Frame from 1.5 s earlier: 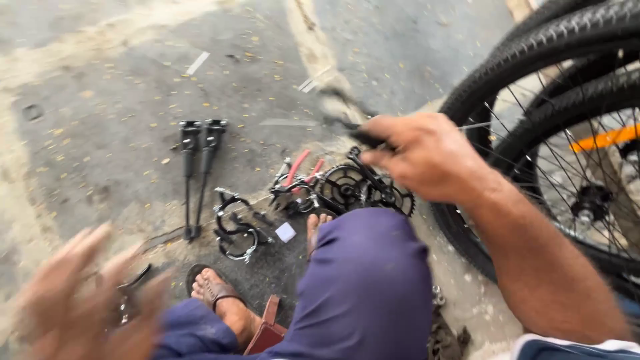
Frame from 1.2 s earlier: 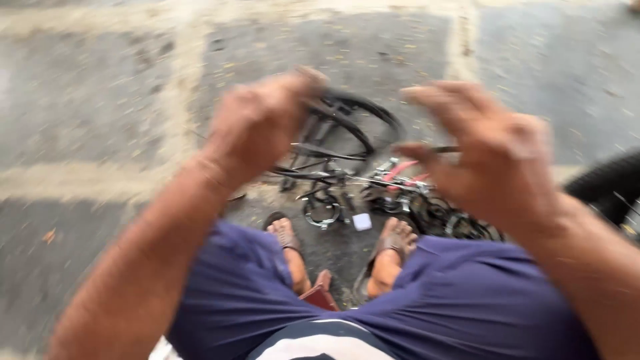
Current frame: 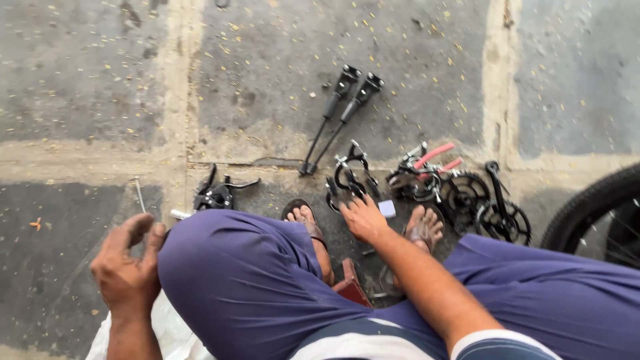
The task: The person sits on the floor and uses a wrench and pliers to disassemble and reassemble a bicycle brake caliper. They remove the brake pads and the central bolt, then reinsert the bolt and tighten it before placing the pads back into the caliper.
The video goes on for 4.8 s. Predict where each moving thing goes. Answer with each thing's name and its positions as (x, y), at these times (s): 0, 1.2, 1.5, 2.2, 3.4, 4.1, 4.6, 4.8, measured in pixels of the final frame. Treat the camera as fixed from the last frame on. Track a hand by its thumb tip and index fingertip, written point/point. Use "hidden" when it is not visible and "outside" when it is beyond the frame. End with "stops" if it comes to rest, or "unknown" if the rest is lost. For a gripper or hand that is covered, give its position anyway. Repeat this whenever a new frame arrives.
black brake caliper: (345, 192) (394, 182) (386, 195) (372, 181) (363, 154) (375, 166) (382, 183) (382, 188)
red-handled pliers: (430, 162) (430, 162) (430, 162) (430, 162) (425, 189) (568, 187) (448, 176) (466, 178)
left hand: (159, 222)/(147, 217) (369, 185)/(360, 153) (375, 192)/(380, 177) (353, 181)/(371, 163) (341, 145)/(365, 149) (352, 158)/(374, 159) (379, 178)/(380, 165) (384, 185)/(383, 171)
right hand: (338, 208)/(331, 198) (435, 167)/(413, 159) (400, 181)/(388, 166) (395, 153)/(377, 160) (407, 194)/(445, 186) (534, 241)/(536, 208) (501, 211)/(466, 169) (494, 203)/(464, 170)

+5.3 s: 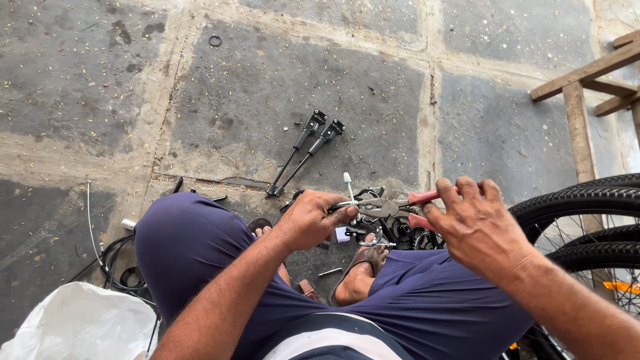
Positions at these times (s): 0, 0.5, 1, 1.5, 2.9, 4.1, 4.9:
black brake caliper: (352, 210) (352, 216) (352, 218) (352, 211) (316, 180) (286, 211) (219, 191)
red-handled pliers: (405, 209) (417, 211) (409, 216) (420, 213) (337, 226) hidden hidden
left hand: (355, 210)/(353, 212) (352, 208)/(353, 215) (356, 215)/(352, 224) (343, 199)/(351, 207) (284, 161)/(295, 151) (288, 185)/(299, 191) (240, 154)/(237, 159)
right hand: (437, 221)/(435, 205) (456, 217)/(434, 198) (432, 230)/(434, 211) (432, 239)/(427, 219) (331, 203)/(337, 212) (505, 333)/(511, 336) outside/(391, 358)

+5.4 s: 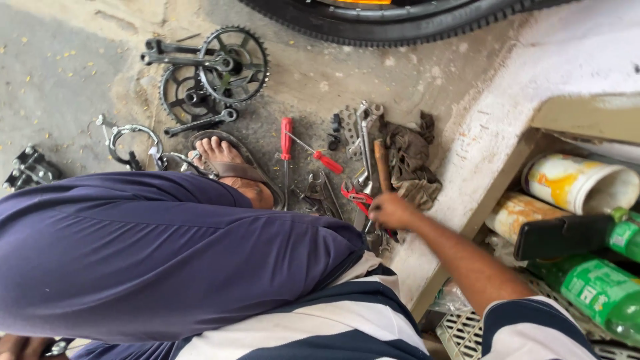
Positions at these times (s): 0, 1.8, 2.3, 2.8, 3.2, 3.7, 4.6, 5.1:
black brake caliper: (45, 347) (46, 300) (89, 303) (55, 314) (35, 278) (46, 266) (66, 265) (64, 266)
silver offset wrench: (364, 140) (364, 140) (364, 140) (330, 90) (235, 110) outside (15, 142) outside
left hand: outside/(21, 306) (15, 310)/outside (75, 310)/(64, 288) (18, 341)/(36, 288) outside/(6, 256) (27, 270)/(23, 239) (42, 257)/(57, 229) (39, 259)/(55, 231)
right hand: (363, 216)/(363, 213) (192, 178)/(199, 162) (303, 160)/(311, 147) (286, 138)/(285, 133) outside (16, 305)/(15, 290) (68, 272)/(62, 261) (61, 259)/(55, 257)

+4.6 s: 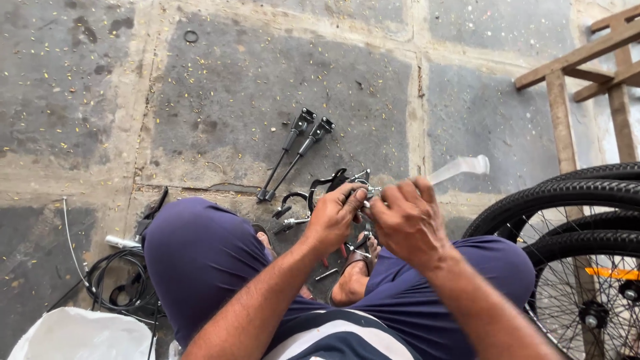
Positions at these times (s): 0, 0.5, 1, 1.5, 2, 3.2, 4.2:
black brake caliper: (338, 195) (339, 194) (339, 193) (332, 189) (335, 193) (350, 201) (356, 227)
silver offset wrench: (428, 180) (424, 172) (430, 186) (412, 198) (424, 185) (373, 246) (423, 246)
left hand: (367, 194)/(370, 192) (368, 194)/(371, 192) (367, 193)/(370, 191) (362, 188)/(365, 187) (365, 193)/(367, 196) (343, 186)/(363, 197) (357, 266)/(361, 233)
right hand: (368, 215)/(379, 213) (384, 214)/(388, 212) (378, 215)/(387, 217) (362, 205)/(367, 203) (374, 212)/(380, 211) (355, 222)/(353, 221) (376, 255)/(384, 255)

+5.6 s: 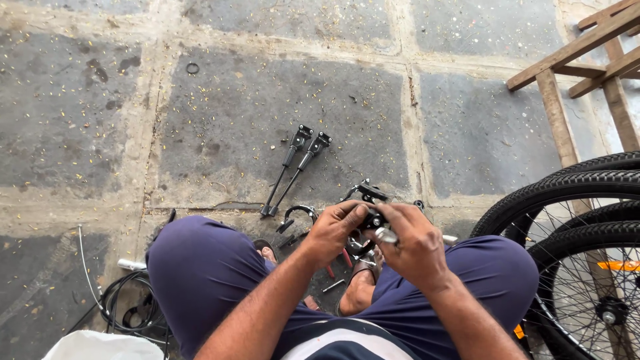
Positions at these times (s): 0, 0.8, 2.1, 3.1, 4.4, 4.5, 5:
black brake caliper: (368, 210) (354, 210) (335, 203) (333, 204) (356, 196) (360, 187) (353, 198)
silver offset wrench: (412, 238) (425, 193) (421, 196) (417, 216) (409, 235) (406, 234) (386, 254)
left hand: (363, 207)/(378, 210) (369, 210)/(372, 209) (366, 205)/(362, 200) (370, 208)/(364, 201) (379, 252)/(394, 241) (380, 248)/(393, 235) (334, 196)/(362, 175)
right hand: (376, 231)/(382, 204) (379, 233)/(386, 230) (375, 225)/(379, 224) (377, 230)/(382, 230) (397, 207)/(384, 209) (400, 204)/(391, 203) (379, 224)/(352, 240)

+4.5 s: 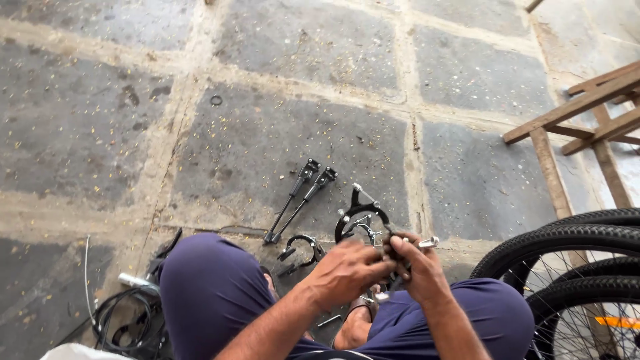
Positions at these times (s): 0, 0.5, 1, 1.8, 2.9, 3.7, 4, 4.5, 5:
black brake caliper: (364, 220) (357, 229) (360, 240) (373, 260) (148, 346) (157, 342) stops
silver offset wrench: (405, 270) (385, 288) (452, 259) (448, 244) (375, 235) (400, 253) (391, 264) (419, 225) (373, 277)
black brake caliper: hidden hidden hidden (359, 228) (363, 236) (341, 224) (340, 227) (344, 229) (341, 218)
small white paper tag: hidden hidden hidden hidden (328, 256) (328, 256) (328, 256) (385, 231) (395, 206)
left hand: (380, 281)/(393, 269) (340, 225)/(367, 209) (362, 258)/(375, 218) (365, 282)/(378, 239) (151, 318)/(92, 336) (350, 255)/(343, 203) (325, 231)/(356, 206) (340, 232)/(354, 206) (317, 217)/(345, 193)
right hand: (401, 240)/(392, 238) (380, 258)/(353, 272) (418, 248)/(415, 238) (393, 267)/(399, 259) (356, 227)/(360, 229) (383, 230)/(369, 231) (361, 254)/(353, 239) (393, 221)/(388, 215) (362, 246)/(352, 242)

